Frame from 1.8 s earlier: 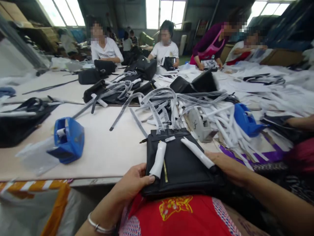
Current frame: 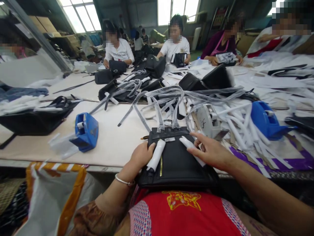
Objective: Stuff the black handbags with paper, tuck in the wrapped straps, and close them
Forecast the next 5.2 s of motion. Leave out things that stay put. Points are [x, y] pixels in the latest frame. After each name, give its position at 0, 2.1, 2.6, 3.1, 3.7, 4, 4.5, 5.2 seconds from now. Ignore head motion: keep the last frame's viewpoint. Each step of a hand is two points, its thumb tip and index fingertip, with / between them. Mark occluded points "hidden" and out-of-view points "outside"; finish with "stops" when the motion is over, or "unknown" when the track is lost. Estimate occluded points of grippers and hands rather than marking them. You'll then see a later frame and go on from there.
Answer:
black handbag: [176, 159] [167, 140] [172, 154] [180, 178] [179, 178] [179, 177] [177, 182] [176, 181]
white foam sheet: hidden [247, 73] [209, 66] [171, 145] [178, 146] [176, 146] [173, 151] [170, 151]
right hand: [192, 145]/[192, 134] [265, 63]/[259, 66] [216, 108]/[210, 107] unknown

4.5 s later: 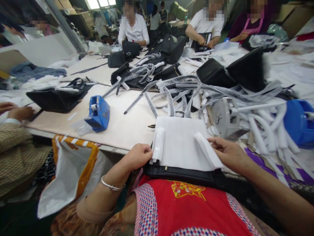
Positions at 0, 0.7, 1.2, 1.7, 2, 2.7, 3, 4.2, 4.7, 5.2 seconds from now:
white foam sheet: [182, 143] [179, 142] [178, 146] [178, 144] [177, 144] [177, 147] [175, 152] [186, 155] stops
wrapped black strap: [189, 102] [189, 102] [189, 102] [188, 104] [195, 94] outside outside [194, 115] [195, 110] [212, 102]
left hand: [154, 153]/[150, 159] [151, 151]/[148, 156] [199, 139]/[207, 136] [196, 148]/[204, 138] [196, 149]/[202, 139] [194, 151]/[202, 139] [199, 144]/[206, 127] [198, 82]/[202, 93] [191, 70]/[193, 83] [194, 38]/[210, 61]
right hand: [208, 148]/[205, 143] [195, 149]/[193, 149] [200, 143]/[195, 144] [186, 101]/[188, 101] [187, 96]/[192, 95] unknown

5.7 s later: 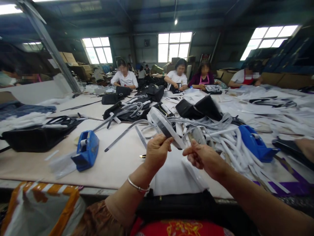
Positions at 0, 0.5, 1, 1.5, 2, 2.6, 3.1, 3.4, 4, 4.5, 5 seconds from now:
wrapped black strap: [166, 128] [173, 132] [176, 137] [177, 134] [173, 136] [171, 135] [175, 139] [174, 139] [176, 141] [178, 145] [176, 145]
left hand: [173, 139]/[171, 148] [174, 143]/[173, 151] [178, 153]/[173, 158] [174, 153]/[175, 158] [173, 150]/[166, 155] [174, 150]/[168, 158] [176, 158]/[175, 163] [178, 152]/[174, 161] [177, 155]/[171, 164] [177, 154]/[173, 161] [180, 158]/[173, 165]
right hand: [188, 142]/[184, 153] [178, 150]/[180, 157] [180, 152]/[180, 155] [175, 148]/[180, 155] [174, 158]/[178, 164] [173, 158]/[174, 163] [175, 150]/[181, 155] [177, 156]/[179, 161] [174, 152]/[182, 156] [180, 147]/[186, 156] [175, 149]/[183, 154]

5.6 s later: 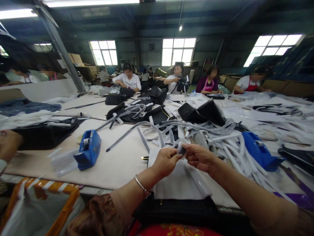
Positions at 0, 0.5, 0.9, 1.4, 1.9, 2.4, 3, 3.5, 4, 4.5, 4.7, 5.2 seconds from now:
black handbag: [179, 210] [179, 210] [179, 210] [179, 210] [179, 210] [180, 213] [177, 216] [176, 215] [173, 210] [172, 209] [171, 211] [171, 207]
white foam sheet: [177, 179] [177, 179] [177, 179] [177, 179] [177, 179] [172, 171] [166, 173] [164, 173] [164, 173] [161, 174] stops
wrapped black strap: [181, 149] [177, 147] [178, 151] [180, 153] [180, 155] [181, 158] [179, 169] [182, 172] [180, 171] [182, 171] [180, 170] [180, 169]
left hand: [181, 156]/[178, 161] [180, 145]/[175, 150] [181, 155]/[177, 160] [179, 151]/[181, 156] unknown
right hand: [182, 144]/[187, 150] [179, 153]/[185, 157] [177, 148]/[183, 151] [184, 160]/[185, 164] [194, 181]/[198, 182] [192, 175]/[191, 179] [186, 179]/[193, 184] [190, 178]/[193, 186] [180, 170]/[185, 171] [182, 177]/[188, 164] [180, 174]/[185, 162] [180, 174]/[184, 162]

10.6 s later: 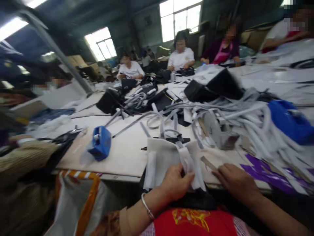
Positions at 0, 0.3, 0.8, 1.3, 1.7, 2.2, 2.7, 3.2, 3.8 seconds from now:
black handbag: [177, 195] [179, 193] [182, 190] [178, 191] [178, 192] [179, 190] [174, 192] [172, 188] [170, 186]
white foam sheet: [169, 161] [169, 160] [169, 160] [167, 159] [168, 159] [170, 158] [167, 159] [161, 159] [160, 158]
cardboard strip with white tip: hidden [216, 167] [222, 171] [234, 174] [218, 177] [206, 167] [195, 163] hidden hidden
left hand: [194, 175]/[195, 174] [194, 174]/[195, 172] [195, 173]/[196, 171] [194, 173]/[196, 170] [194, 174]/[196, 171] [194, 173]/[195, 170] [193, 175]/[193, 173] [190, 175]/[189, 175] [190, 176]/[191, 181]

